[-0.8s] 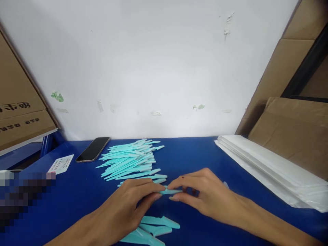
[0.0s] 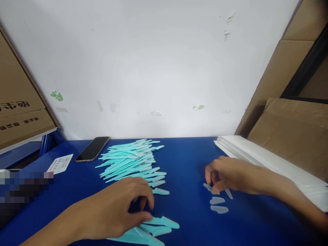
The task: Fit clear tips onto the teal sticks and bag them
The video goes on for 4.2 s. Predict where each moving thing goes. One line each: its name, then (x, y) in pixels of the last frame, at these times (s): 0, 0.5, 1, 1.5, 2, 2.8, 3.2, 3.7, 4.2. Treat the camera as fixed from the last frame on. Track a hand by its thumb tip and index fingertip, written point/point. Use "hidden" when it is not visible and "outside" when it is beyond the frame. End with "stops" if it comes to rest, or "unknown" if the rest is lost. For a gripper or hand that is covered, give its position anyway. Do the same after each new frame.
teal plastic stick: (153, 221) (157, 208) (158, 178) (160, 186) stops
teal plastic stick: hidden hidden (136, 228) (136, 228) (136, 228) (142, 230) (154, 202) (151, 185) (153, 184)
clear plastic tip: (211, 189) (193, 171) (182, 174) (175, 184) (174, 186) (168, 187) stops
clear plastic tip: (217, 201) (217, 201) (217, 201) hidden hidden (214, 198) (198, 181) (177, 183) (178, 178)
clear plastic tip: (219, 209) (219, 209) (219, 209) (219, 209) (219, 209) (204, 196) (203, 193) stops
left hand: (152, 212)/(151, 212) (150, 205)/(150, 210) (150, 181)/(151, 184) (154, 188)/(158, 189) (153, 187)/(155, 192) (148, 229)/(147, 228) (151, 200)/(152, 206) (155, 189)/(167, 181) (155, 186)/(165, 179)
right hand: (215, 192)/(212, 187) (195, 172)/(195, 175) (184, 175)/(180, 176) (180, 186)/(171, 184) (179, 184)/(173, 179) (213, 203)/(212, 197) (200, 184)/(203, 184) (179, 186)/(176, 185) (181, 181)/(178, 179)

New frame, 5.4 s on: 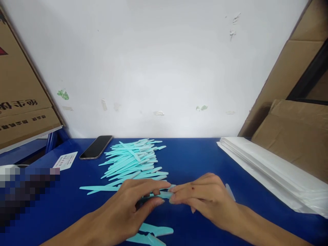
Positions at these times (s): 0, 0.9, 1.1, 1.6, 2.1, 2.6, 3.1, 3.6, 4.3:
teal plastic stick: (153, 195) (158, 177) (158, 177) hidden hidden hidden hidden hidden hidden
teal plastic stick: (147, 228) (147, 228) (144, 228) (156, 183) (154, 178) (160, 192) (158, 180) (152, 179) hidden
teal plastic stick: (137, 238) (137, 238) (137, 238) (137, 238) (137, 238) (137, 238) (137, 238) (141, 239) (157, 180)
clear plastic tip: (167, 195) (166, 177) (166, 177) hidden hidden hidden hidden hidden hidden
clear plastic tip: (204, 194) (204, 194) (202, 192) (185, 191) (178, 178) (166, 189) (170, 179) (168, 178) hidden
clear plastic tip: (230, 192) (230, 192) (230, 192) (230, 192) (230, 192) (230, 192) (230, 192) (225, 192) (179, 180)
left hand: (159, 198)/(170, 183) (147, 197)/(159, 195) (142, 227)/(148, 222) (151, 185)/(156, 187) (148, 179)/(152, 183) (154, 194)/(164, 194) (152, 182)/(156, 185) (136, 234)/(144, 220) (150, 183)/(154, 184)
right hand: (179, 200)/(170, 201) (189, 170)/(197, 177) (201, 195)/(207, 189) (189, 189)/(190, 193) (182, 182)/(177, 179) (176, 195)/(169, 192) (192, 164)/(194, 166) (218, 185)/(226, 191) (185, 183)/(177, 181)

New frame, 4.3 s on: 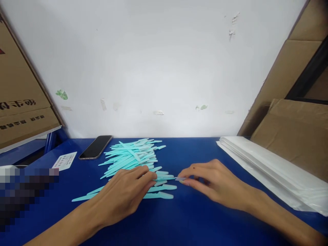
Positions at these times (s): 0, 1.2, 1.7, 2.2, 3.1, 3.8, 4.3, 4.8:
teal plastic stick: (155, 189) (155, 189) (155, 189) (152, 190) (146, 191) stops
teal plastic stick: (158, 179) (163, 187) (166, 196) (150, 211) (144, 200) stops
teal plastic stick: (90, 197) (90, 197) (90, 197) (90, 200) (91, 206) (99, 196) (93, 201) (85, 208)
clear plastic tip: (180, 178) (172, 188) (172, 197) (171, 208) hidden hidden hidden hidden
left hand: (151, 182)/(155, 183) (157, 192)/(163, 192) (160, 200)/(164, 203) (146, 191)/(146, 191) (105, 200)/(108, 190) (109, 193)/(109, 190) unknown
right hand: (186, 182)/(178, 181) (183, 192)/(173, 189) (179, 202)/(173, 199) (172, 214)/(170, 205) (174, 210)/(171, 211) stops

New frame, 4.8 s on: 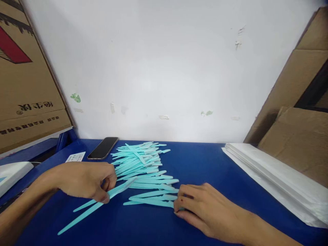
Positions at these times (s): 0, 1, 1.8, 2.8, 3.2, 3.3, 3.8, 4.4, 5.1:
teal plastic stick: (97, 205) (151, 215) hidden hidden hidden hidden hidden hidden hidden
bunch of teal sticks: hidden (159, 190) (158, 187) (163, 184) (163, 184) (163, 184) (160, 189) (160, 188) (160, 184)
white bubble mailer: (277, 174) (277, 174) (277, 174) (277, 174) outside (323, 177) (212, 160) (208, 160) (220, 168)
left hand: (107, 199)/(101, 194) (158, 190)/(160, 181) (155, 198)/(163, 172) (157, 197)/(166, 174) (160, 197)/(168, 177) (160, 197)/(167, 177) (158, 202)/(159, 190) (157, 196)/(154, 194) (151, 190)/(155, 179)
right hand: (180, 215)/(177, 215) (174, 202)/(172, 181) (176, 200)/(171, 183) (235, 137)/(246, 138) (231, 145)/(247, 148) (233, 145)/(246, 147) (206, 162)/(199, 140) (204, 166)/(195, 150) (193, 171)/(194, 149)

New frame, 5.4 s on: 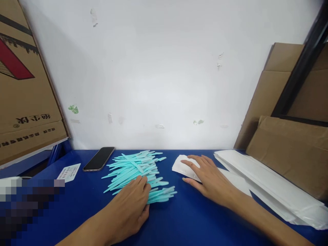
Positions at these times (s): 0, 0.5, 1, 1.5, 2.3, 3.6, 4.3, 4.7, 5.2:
bunch of teal sticks: (155, 193) (152, 178) (141, 183) (159, 193) (149, 205) (150, 209) stops
left hand: (146, 202)/(150, 196) (145, 190)/(151, 178) (156, 183)/(144, 200) (170, 196)/(167, 203) (162, 194)/(166, 211) (154, 210)/(167, 226) (152, 210)/(167, 212) (154, 210)/(164, 225) (155, 212)/(167, 221)
right hand: (187, 179)/(182, 162) (188, 177)/(180, 167) (185, 183)/(175, 174) (176, 212)/(177, 167) (168, 186)/(158, 200) (168, 185)/(165, 196) (172, 183)/(168, 197) stops

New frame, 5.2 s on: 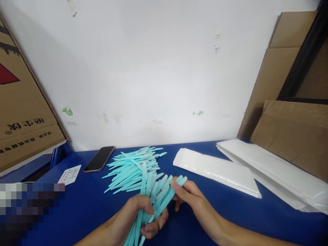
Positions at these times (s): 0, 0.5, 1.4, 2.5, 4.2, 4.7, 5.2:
bunch of teal sticks: (149, 207) (148, 207) (147, 207) (147, 203) (152, 196) (150, 195) (154, 203)
white bubble mailer: (217, 171) (217, 171) (217, 171) (217, 169) hidden (214, 216) (193, 225)
left hand: (154, 210)/(167, 218) (152, 212)/(169, 214) (153, 212)/(165, 220) (165, 189)/(154, 204) (139, 178)/(153, 172) (145, 188)/(168, 182) (152, 196)/(172, 190)
right hand: (173, 179)/(168, 194) (175, 179)/(170, 194) (172, 179)/(164, 187) (180, 168)/(181, 148) unknown

